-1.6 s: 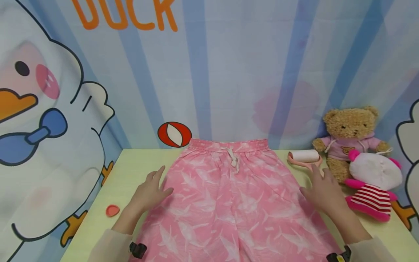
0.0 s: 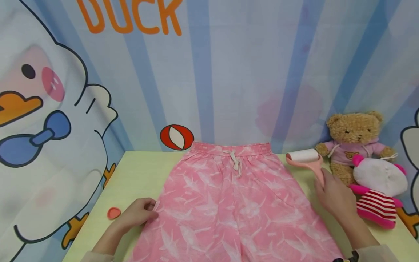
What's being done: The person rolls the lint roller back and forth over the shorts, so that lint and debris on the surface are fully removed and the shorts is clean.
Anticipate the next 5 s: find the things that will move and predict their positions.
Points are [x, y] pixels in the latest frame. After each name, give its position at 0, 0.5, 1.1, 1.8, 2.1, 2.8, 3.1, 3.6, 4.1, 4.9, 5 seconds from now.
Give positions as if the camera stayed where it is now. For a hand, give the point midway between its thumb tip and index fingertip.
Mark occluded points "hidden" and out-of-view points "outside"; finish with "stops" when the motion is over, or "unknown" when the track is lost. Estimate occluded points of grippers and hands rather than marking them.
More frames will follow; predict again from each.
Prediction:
pink lint roller with white roll: [310, 165] [280, 160] [230, 174] [174, 220] [170, 222] [183, 226] [203, 229] [237, 234] [254, 236] [227, 232] [223, 230]
left hand: [163, 205] [160, 211] [157, 217] stops
right hand: [309, 170] [283, 165] [239, 175] [190, 213] [185, 217] [197, 220] [216, 223] [247, 230] [263, 232] [236, 225] [232, 224]

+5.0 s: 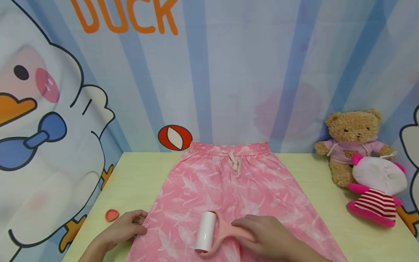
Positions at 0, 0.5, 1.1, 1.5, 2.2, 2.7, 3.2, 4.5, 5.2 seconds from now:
pink lint roller with white roll: [221, 231] [196, 229] [172, 227] [168, 227] [176, 199] [176, 192] [177, 192] [234, 200] [243, 201]
right hand: [231, 225] [209, 222] [186, 221] [183, 220] [188, 194] [187, 187] [188, 187] [242, 195] [251, 197]

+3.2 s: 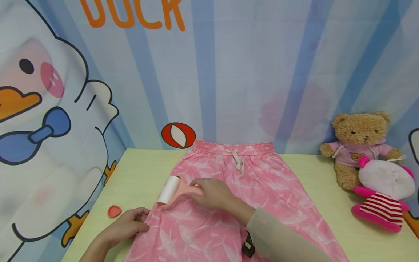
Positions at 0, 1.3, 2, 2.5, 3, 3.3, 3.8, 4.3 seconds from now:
pink lint roller with white roll: [179, 190] [237, 200] [246, 201] [226, 198] [202, 194] [191, 193] [183, 192] [190, 174]
right hand: [191, 185] [245, 195] [254, 197] [234, 193] [212, 188] [201, 187] [194, 186] [201, 172]

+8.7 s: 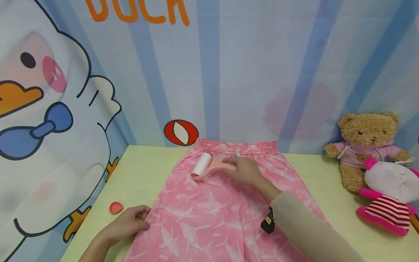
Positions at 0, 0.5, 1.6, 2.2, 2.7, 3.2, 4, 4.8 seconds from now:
pink lint roller with white roll: [212, 165] [202, 161] [244, 160] [254, 167] [265, 168] [277, 170] [300, 177] [303, 176]
right hand: [220, 162] [210, 160] [252, 160] [262, 165] [272, 165] [283, 167] [306, 172] [309, 172]

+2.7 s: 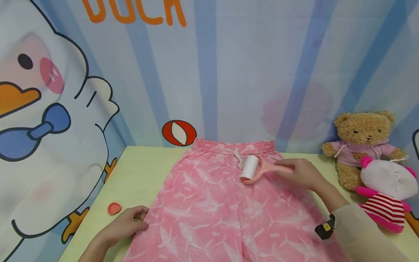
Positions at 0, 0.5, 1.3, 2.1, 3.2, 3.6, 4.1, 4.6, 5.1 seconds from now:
pink lint roller with white roll: [263, 167] [274, 169] [298, 176] [300, 175] [264, 168] [258, 166] [256, 163] [260, 181] [256, 189]
right hand: [269, 165] [280, 166] [303, 171] [306, 171] [271, 165] [265, 164] [264, 161] [268, 177] [263, 183]

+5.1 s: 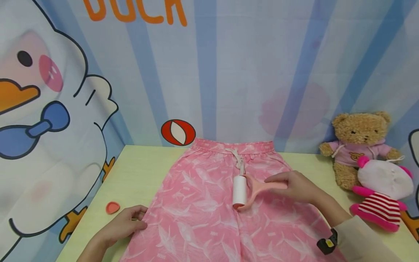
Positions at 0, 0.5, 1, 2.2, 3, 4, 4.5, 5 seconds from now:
pink lint roller with white roll: [255, 188] [259, 189] [272, 191] [315, 193] [315, 193] [276, 188] [261, 186] [261, 188]
right hand: [262, 182] [266, 184] [279, 186] [318, 188] [318, 188] [282, 185] [267, 181] [269, 184]

